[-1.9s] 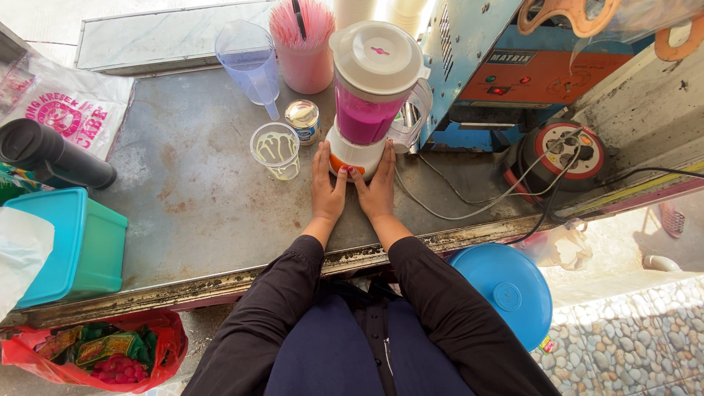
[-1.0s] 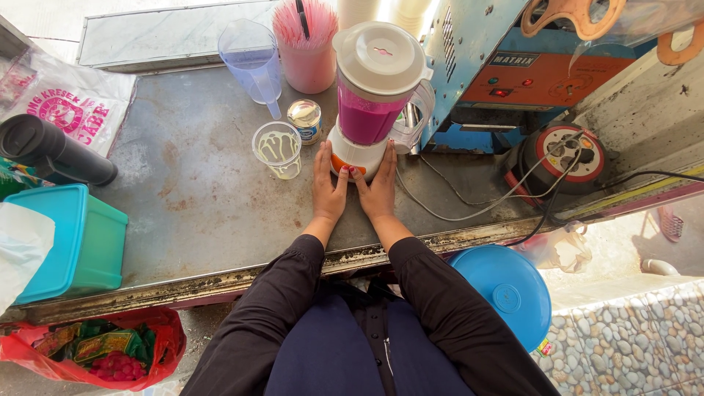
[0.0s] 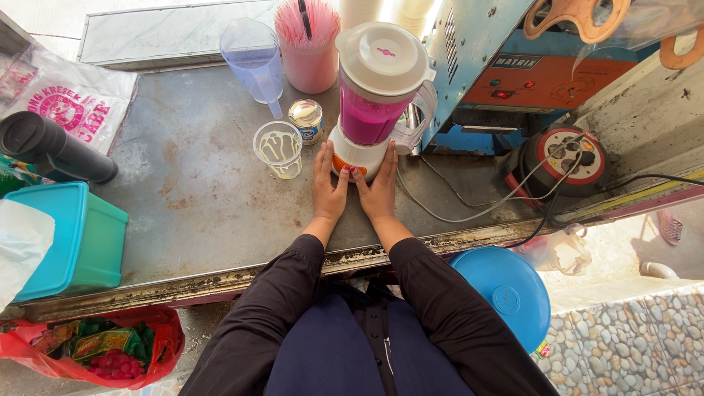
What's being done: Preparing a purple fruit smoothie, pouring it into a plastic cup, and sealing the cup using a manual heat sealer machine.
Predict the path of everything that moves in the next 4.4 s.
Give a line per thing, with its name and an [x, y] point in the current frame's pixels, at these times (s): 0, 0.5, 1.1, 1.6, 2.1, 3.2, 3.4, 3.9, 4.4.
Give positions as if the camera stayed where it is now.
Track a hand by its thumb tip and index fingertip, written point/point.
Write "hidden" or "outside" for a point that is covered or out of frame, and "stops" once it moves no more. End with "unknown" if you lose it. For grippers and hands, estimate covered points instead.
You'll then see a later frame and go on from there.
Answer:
left hand: [347, 166]/[329, 140] [348, 169]/[329, 142] [364, 182]/[327, 141] [366, 182]/[329, 141] [365, 182]/[328, 141] [366, 179]/[329, 140] [366, 180]/[330, 140] [376, 161]/[333, 122] [379, 162]/[342, 116]
right hand: [351, 169]/[392, 141] [346, 152]/[378, 130] [344, 156]/[378, 130] [346, 158]/[388, 128] [348, 161]/[388, 131] [353, 170]/[394, 142] [353, 169]/[394, 142] [426, 154]/[425, 140] [453, 117]/[418, 132]

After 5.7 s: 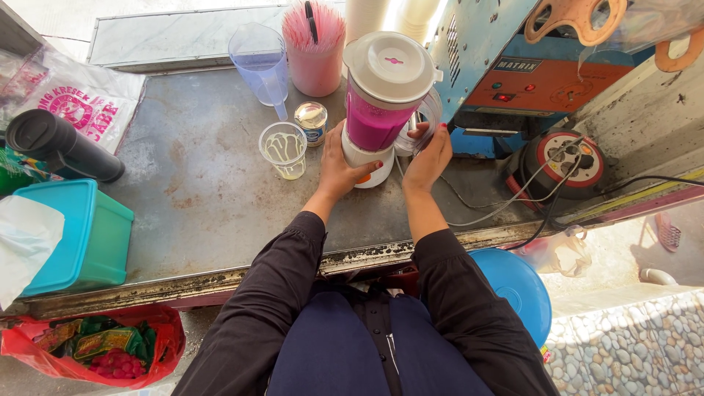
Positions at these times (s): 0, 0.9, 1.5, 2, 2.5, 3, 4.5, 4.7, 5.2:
right hand: [446, 126]/[418, 131] [381, 167]/[394, 146] [368, 172]/[395, 145] [367, 171]/[395, 144] [377, 164]/[395, 145] [400, 146]/[391, 131] [400, 142]/[388, 133] stops

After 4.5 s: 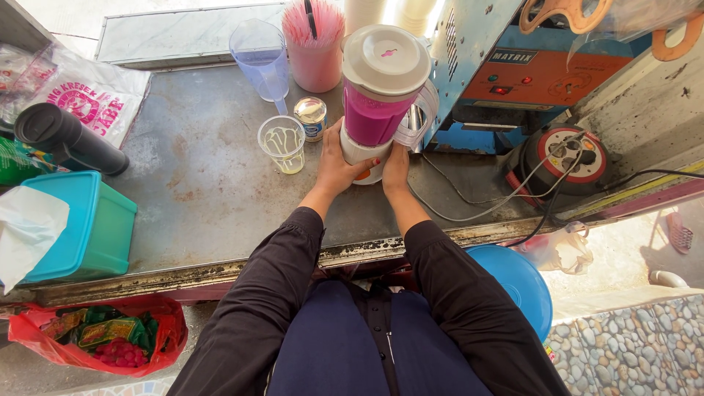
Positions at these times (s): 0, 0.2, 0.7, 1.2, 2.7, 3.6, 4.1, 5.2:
right hand: [400, 136]/[388, 128] [400, 134]/[389, 125] [401, 139]/[388, 130] [400, 138]/[387, 130] [381, 50]/[373, 30] [416, 37]/[411, 27] [421, 40]/[405, 26] [457, 61]/[442, 70]

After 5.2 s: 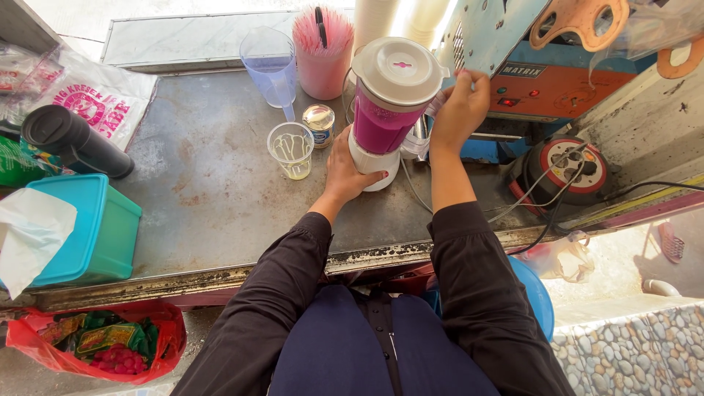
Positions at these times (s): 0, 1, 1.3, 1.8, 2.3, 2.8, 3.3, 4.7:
left hand: [385, 174]/[351, 124] [386, 175]/[351, 125] [385, 176]/[351, 125] [383, 176]/[351, 125] [371, 187]/[354, 124] [366, 189]/[352, 126] stops
right hand: [467, 71]/[453, 80] [452, 95]/[441, 115] [451, 95]/[440, 114] [451, 94]/[439, 112] stops

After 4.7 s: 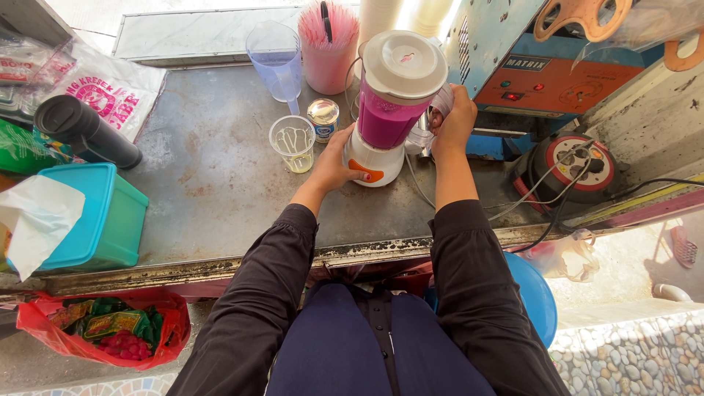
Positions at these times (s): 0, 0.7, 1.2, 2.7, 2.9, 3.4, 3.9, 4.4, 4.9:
left hand: [367, 181]/[356, 123] [382, 167]/[359, 121] [390, 164]/[370, 112] [389, 160]/[362, 113] [390, 161]/[360, 114] stops
right hand: [456, 85]/[443, 102] [456, 86]/[444, 102] [457, 85]/[445, 102] [361, 176]/[412, 141] stops

